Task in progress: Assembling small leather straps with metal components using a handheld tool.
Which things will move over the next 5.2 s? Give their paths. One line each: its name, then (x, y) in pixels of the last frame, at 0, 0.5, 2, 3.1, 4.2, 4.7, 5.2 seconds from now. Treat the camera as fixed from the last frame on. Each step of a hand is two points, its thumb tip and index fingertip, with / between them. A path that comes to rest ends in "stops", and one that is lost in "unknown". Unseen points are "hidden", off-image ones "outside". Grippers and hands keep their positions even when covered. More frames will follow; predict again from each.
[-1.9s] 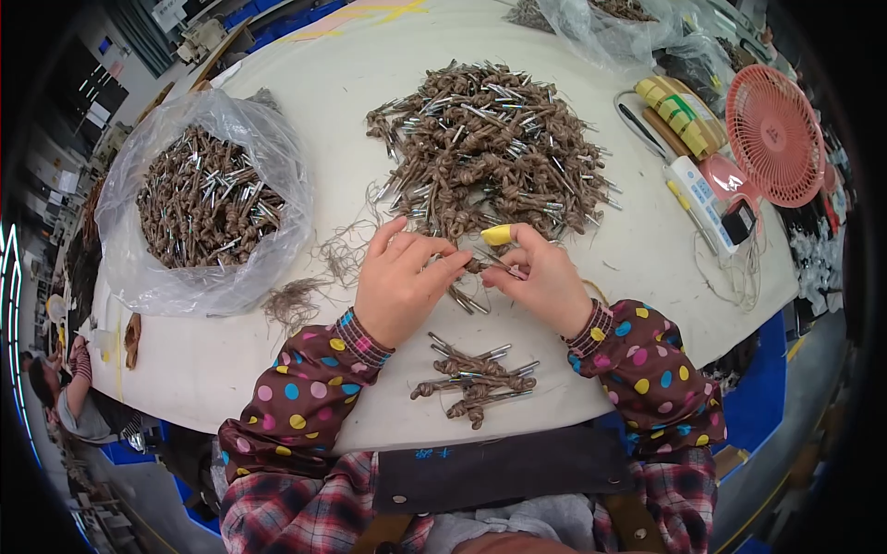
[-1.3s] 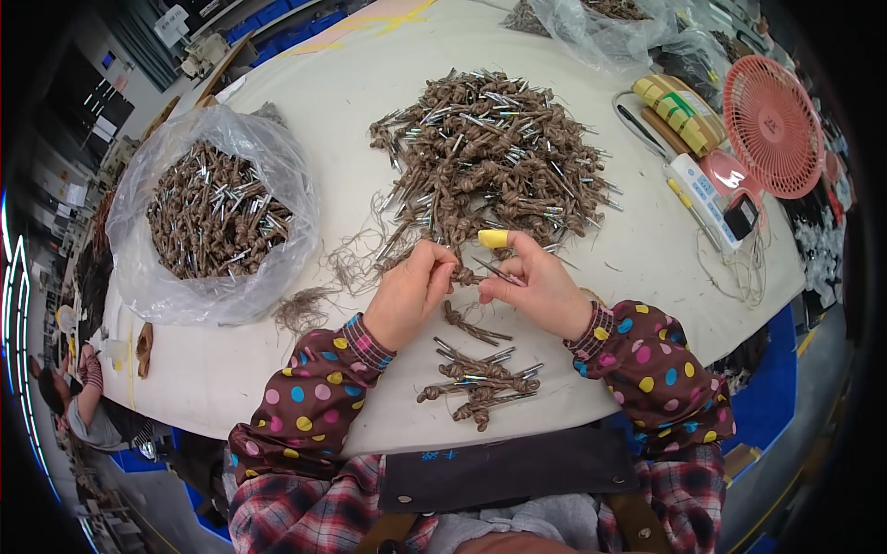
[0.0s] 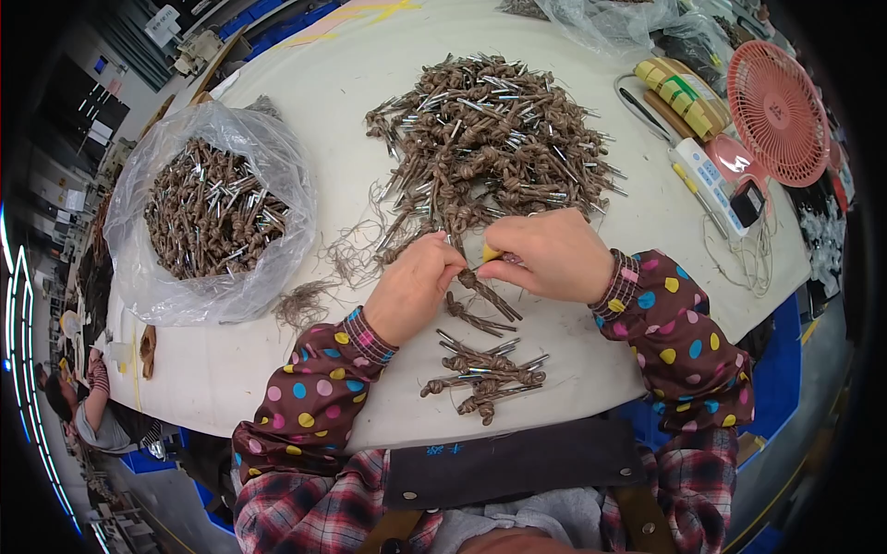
small metal thread snips: (504, 258) (502, 257) (511, 253) (502, 262) (509, 262) (505, 281) (524, 247)
knotted brown cord with metal tips: (480, 288) (465, 270) (467, 252) (470, 267) (454, 275) (460, 293) (461, 291)
left hand: (460, 267)/(455, 260) (434, 247)/(431, 237) (452, 268)/(456, 232) (453, 278)/(459, 253) (449, 262)/(446, 258) (462, 275)/(457, 268) (461, 277)/(457, 271)
right hand: (487, 273)/(506, 254) (481, 272)/(478, 263) (496, 263)/(507, 257) (497, 273)/(510, 266) (495, 269)/(510, 248) (483, 288)/(506, 278) (491, 270)/(499, 231)

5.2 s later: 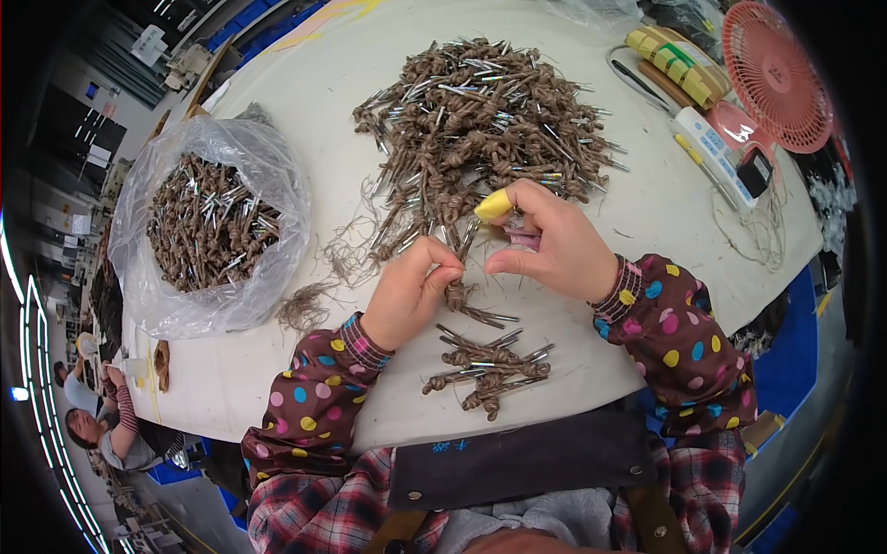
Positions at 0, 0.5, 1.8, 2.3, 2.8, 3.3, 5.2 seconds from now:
small metal thread snips: (516, 234) (509, 236) (546, 204) (561, 197) (556, 201) (551, 205) (545, 200)
knotted brown cord with metal tips: (455, 284) (461, 258) hidden (537, 248) (530, 258) (523, 269) (519, 242)
left hand: (454, 269)/(449, 263) (413, 232)/(413, 227) (503, 274)/(495, 257) (448, 223)/(440, 218) (453, 230)/(446, 221) (503, 266)/(512, 266) (505, 276)/(508, 267)
right hand: (482, 261)/(488, 218) (494, 251)/(492, 227) (522, 225)/(524, 207) (542, 216)/(548, 199) unknown

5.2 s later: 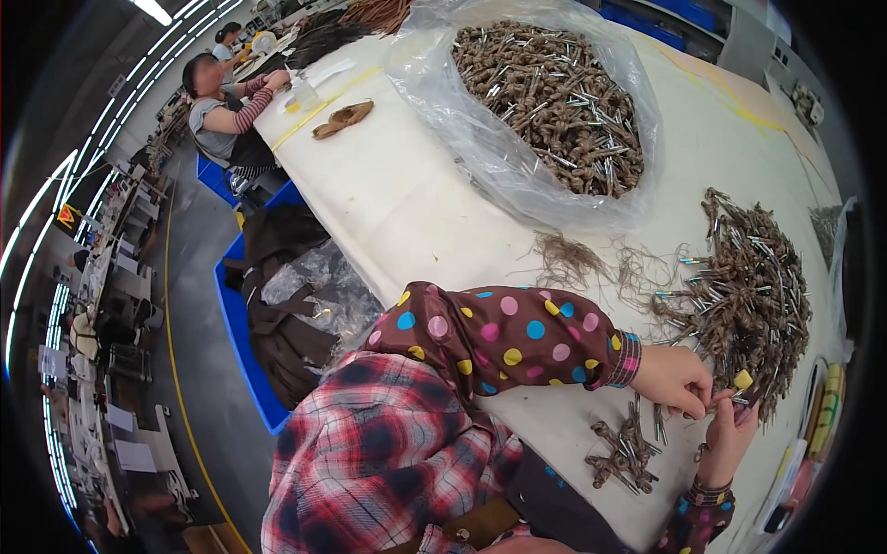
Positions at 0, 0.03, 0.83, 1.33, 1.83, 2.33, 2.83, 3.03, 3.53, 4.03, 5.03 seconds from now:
small metal thread snips: (739, 400) (739, 399) (735, 399) (735, 392) (736, 391) (738, 402) (734, 399) (728, 400) (725, 391) (734, 395) (703, 403)
knotted brown cord with metal tips: (710, 404) (710, 403) (706, 409) (706, 404) (703, 419) (705, 428) (713, 405) (707, 405) (698, 403) (699, 387) (687, 386)
left hand: (695, 417)/(693, 410) (694, 418)/(694, 409) (684, 433)/(682, 422) (688, 426)/(686, 413) (693, 418)/(692, 408) (698, 415)/(695, 406) (691, 394)/(718, 365) (684, 412)/(706, 384) (685, 404)/(690, 398) (696, 375)/(695, 378) (689, 372)/(689, 370)
right hand: (724, 396)/(737, 380) (724, 397)/(736, 380) (715, 407)/(727, 388) (715, 406)/(730, 384) (718, 406)/(732, 385) (721, 410)/(734, 386) (714, 392)/(725, 377) (708, 393)/(719, 379) (709, 387)/(716, 377) (738, 395)/(749, 375) (694, 403)/(706, 409)

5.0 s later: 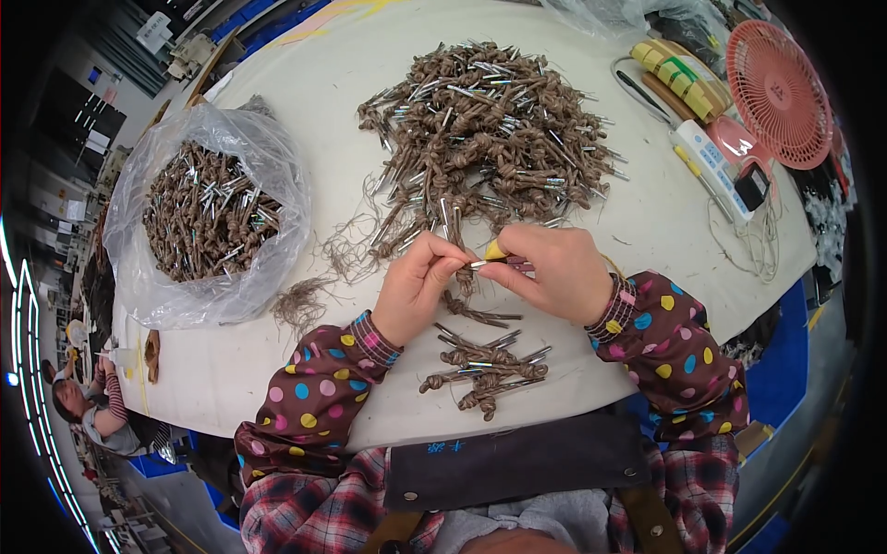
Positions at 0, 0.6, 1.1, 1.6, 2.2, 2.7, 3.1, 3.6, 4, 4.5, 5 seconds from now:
small metal thread snips: (499, 262) (498, 264) (517, 228) (530, 221) (491, 300) (513, 237) (516, 227) (511, 231) (517, 241) (512, 250) (513, 223)
knotted brown cord with metal tips: (463, 273) (463, 276) (468, 282) (485, 252) (489, 324) stops
knotted brown cord with metal tips: (475, 314) (475, 314) (475, 314) (475, 314) (472, 301) (465, 261) (470, 246) (469, 250) (472, 241) (481, 253) (470, 252)
left hand: (457, 259)/(460, 255) (457, 261)/(461, 258) (463, 266)/(467, 267) (457, 265)/(460, 227) (441, 329)/(447, 303) (462, 274)/(469, 244) (443, 248)/(450, 235) (444, 245)/(443, 239) (458, 249)/(460, 230) (472, 266)/(469, 250) (469, 270)/(459, 255)
right hand: (489, 273)/(511, 260) (486, 275)/(508, 262) (492, 247)/(499, 220) (498, 237)/(498, 220) (483, 313)/(478, 274) (488, 266)/(491, 228) (488, 251)/(494, 214) (484, 251)/(490, 210) (484, 260)/(489, 210) (493, 258)/(497, 211) (496, 253)/(491, 230)

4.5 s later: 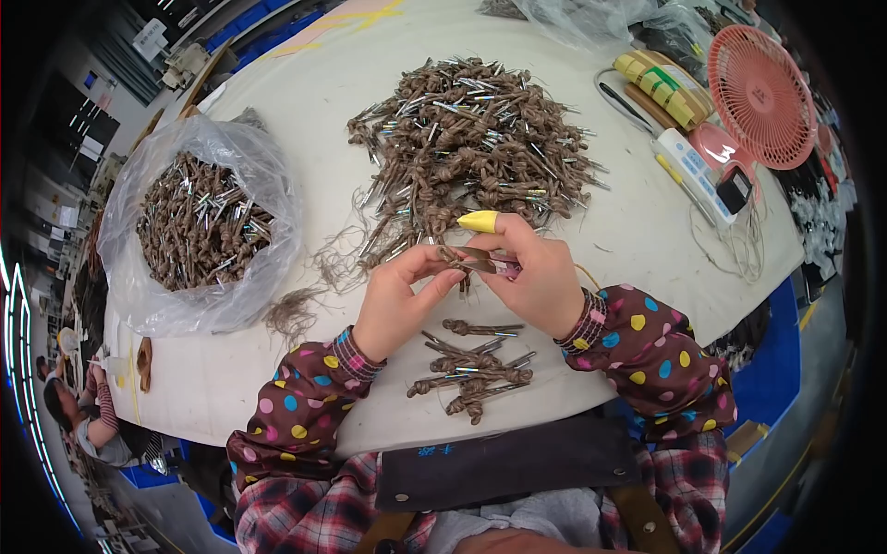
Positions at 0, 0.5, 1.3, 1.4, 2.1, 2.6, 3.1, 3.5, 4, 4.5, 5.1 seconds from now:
small metal thread snips: (496, 259) (497, 233) (491, 234) (493, 230) (495, 237) (504, 230) (504, 229) (502, 227) (501, 234) (495, 242) (493, 250)
knotted brown cord with metal tips: (466, 262) (455, 261) (454, 255) (454, 250) (456, 258) (460, 247) (460, 248) (476, 255) (456, 249) (450, 257) (444, 263)
left hand: (458, 276)/(455, 260) (455, 279)/(445, 265) (444, 262)/(449, 233) (439, 255)/(438, 222) (423, 254)/(425, 245) (421, 248)/(422, 223) (438, 256)/(430, 223) (402, 234)/(393, 206) (424, 256)/(434, 244) (429, 258)/(427, 247) (428, 259)/(427, 252)
right hand: (478, 267)/(481, 222) (480, 262)/(476, 240) (468, 257)/(465, 221) (470, 253)/(469, 220) (467, 260)/(467, 222) (474, 249)/(478, 214) (476, 247)/(479, 214) (481, 248)/(475, 231) (480, 251)/(480, 212) (472, 259)/(473, 219) (477, 265)/(495, 233)

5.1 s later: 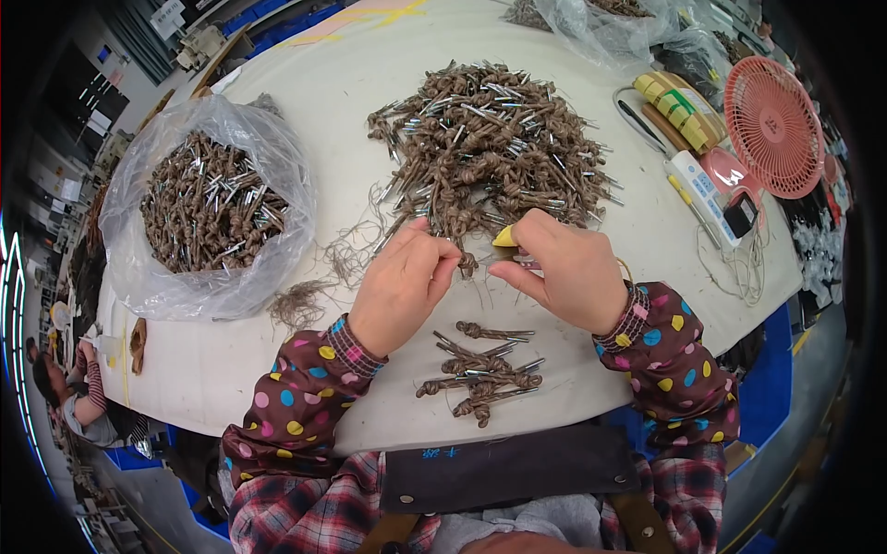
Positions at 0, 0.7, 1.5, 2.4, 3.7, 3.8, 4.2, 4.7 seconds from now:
small metal thread snips: (513, 255) (513, 246) (514, 238) (509, 241) (514, 253) (512, 252) (504, 266) (527, 240)
knotted brown cord with metal tips: (467, 265) (471, 269) (477, 243) (475, 287) (469, 253) (474, 257) (476, 263) (499, 235)
left hand: (446, 259)/(447, 253) (454, 263)/(452, 261) (455, 254)/(447, 235) (445, 259)/(448, 253) (442, 251)/(452, 224) (451, 262)/(468, 229) (453, 267)/(463, 247) (452, 292)/(467, 285)
right hand: (496, 269)/(516, 239) (489, 273)/(507, 257) (489, 251)/(487, 236) (497, 253)/(506, 237) (494, 276)/(492, 266) (496, 275)/(495, 266) (493, 280)/(497, 251) (519, 252)/(523, 215)

